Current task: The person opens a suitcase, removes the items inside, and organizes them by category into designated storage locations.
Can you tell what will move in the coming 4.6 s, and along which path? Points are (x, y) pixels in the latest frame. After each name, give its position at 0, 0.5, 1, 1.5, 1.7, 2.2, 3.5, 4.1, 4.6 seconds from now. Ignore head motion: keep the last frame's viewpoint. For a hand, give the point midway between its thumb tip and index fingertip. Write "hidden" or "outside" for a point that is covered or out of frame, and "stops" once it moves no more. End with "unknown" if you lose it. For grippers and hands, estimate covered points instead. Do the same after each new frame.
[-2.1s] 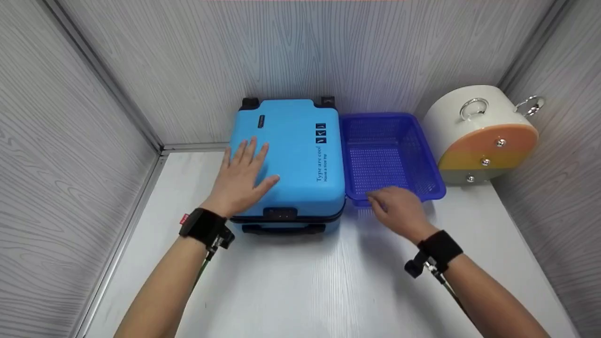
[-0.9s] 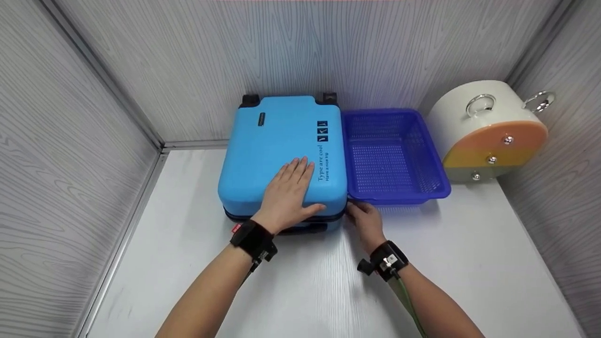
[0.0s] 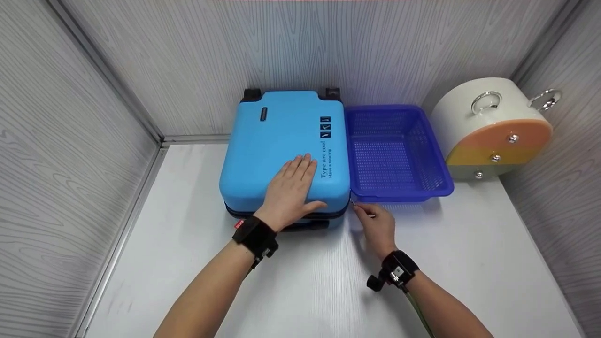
right hand: (350, 202) (349, 211) (338, 219) (329, 222) (329, 223) (332, 222) (283, 227) (302, 179) (299, 180)

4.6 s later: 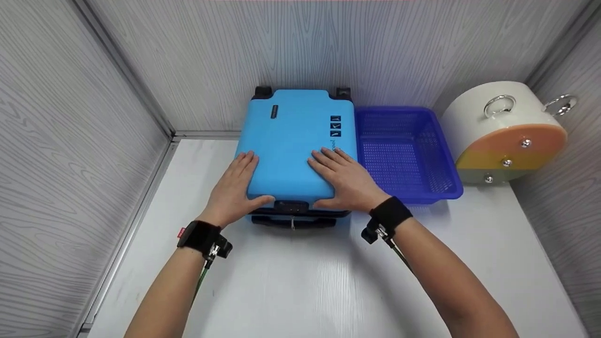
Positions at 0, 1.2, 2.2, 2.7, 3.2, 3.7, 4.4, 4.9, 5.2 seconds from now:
left hand: (262, 172) (294, 221) (288, 221) (280, 220) (263, 217) (243, 214) (227, 205) (223, 189) (224, 179)

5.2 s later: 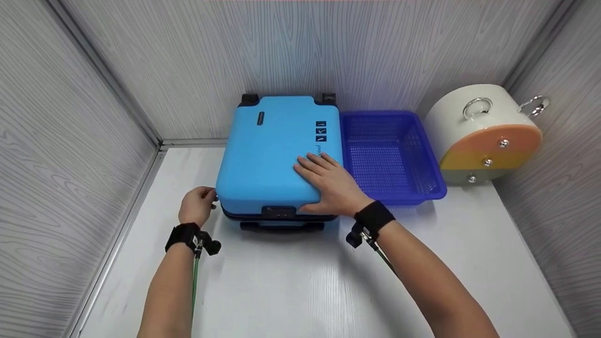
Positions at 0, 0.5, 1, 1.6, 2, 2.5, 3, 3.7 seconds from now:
blue hard-shell suitcase: (280, 160) (279, 160) (283, 160) (283, 161) (280, 162) (275, 167) (268, 175) (258, 174)
left hand: (212, 187) (209, 184) (233, 165) (243, 173) unknown

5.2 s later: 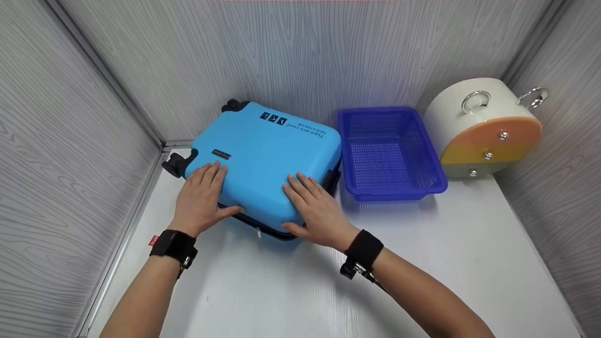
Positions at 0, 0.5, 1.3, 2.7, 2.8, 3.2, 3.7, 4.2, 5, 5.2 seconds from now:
blue hard-shell suitcase: (264, 166) (266, 159) (270, 153) stops
left hand: (230, 183) (247, 178) (266, 179) (299, 207) (298, 207) (290, 206) (278, 205) (261, 205) (221, 205) (210, 205)
right hand: (280, 200) (298, 180) (314, 165) stops

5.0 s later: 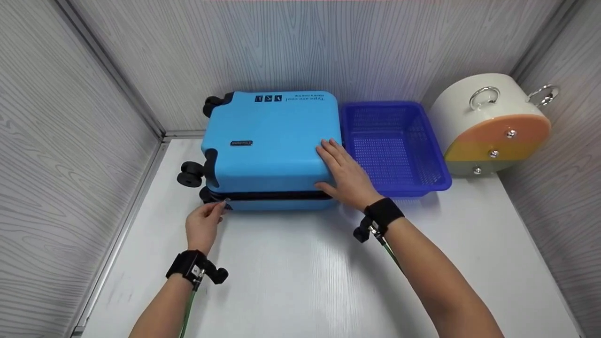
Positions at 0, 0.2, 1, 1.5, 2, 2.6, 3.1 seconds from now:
left hand: (221, 198) (210, 197) (192, 187) (199, 145) unknown

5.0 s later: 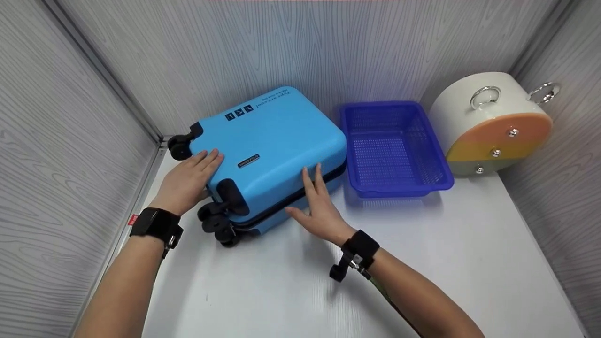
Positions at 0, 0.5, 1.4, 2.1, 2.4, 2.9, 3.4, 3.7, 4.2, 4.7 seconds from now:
blue hard-shell suitcase: (268, 155) (263, 154) (278, 151) stops
left hand: (213, 171) (223, 176) (283, 173) (298, 213) (326, 217) (337, 208) (325, 209) (321, 212) (326, 217) (318, 217)
right hand: (294, 182) (301, 163) (307, 157) (295, 166) (296, 165) unknown

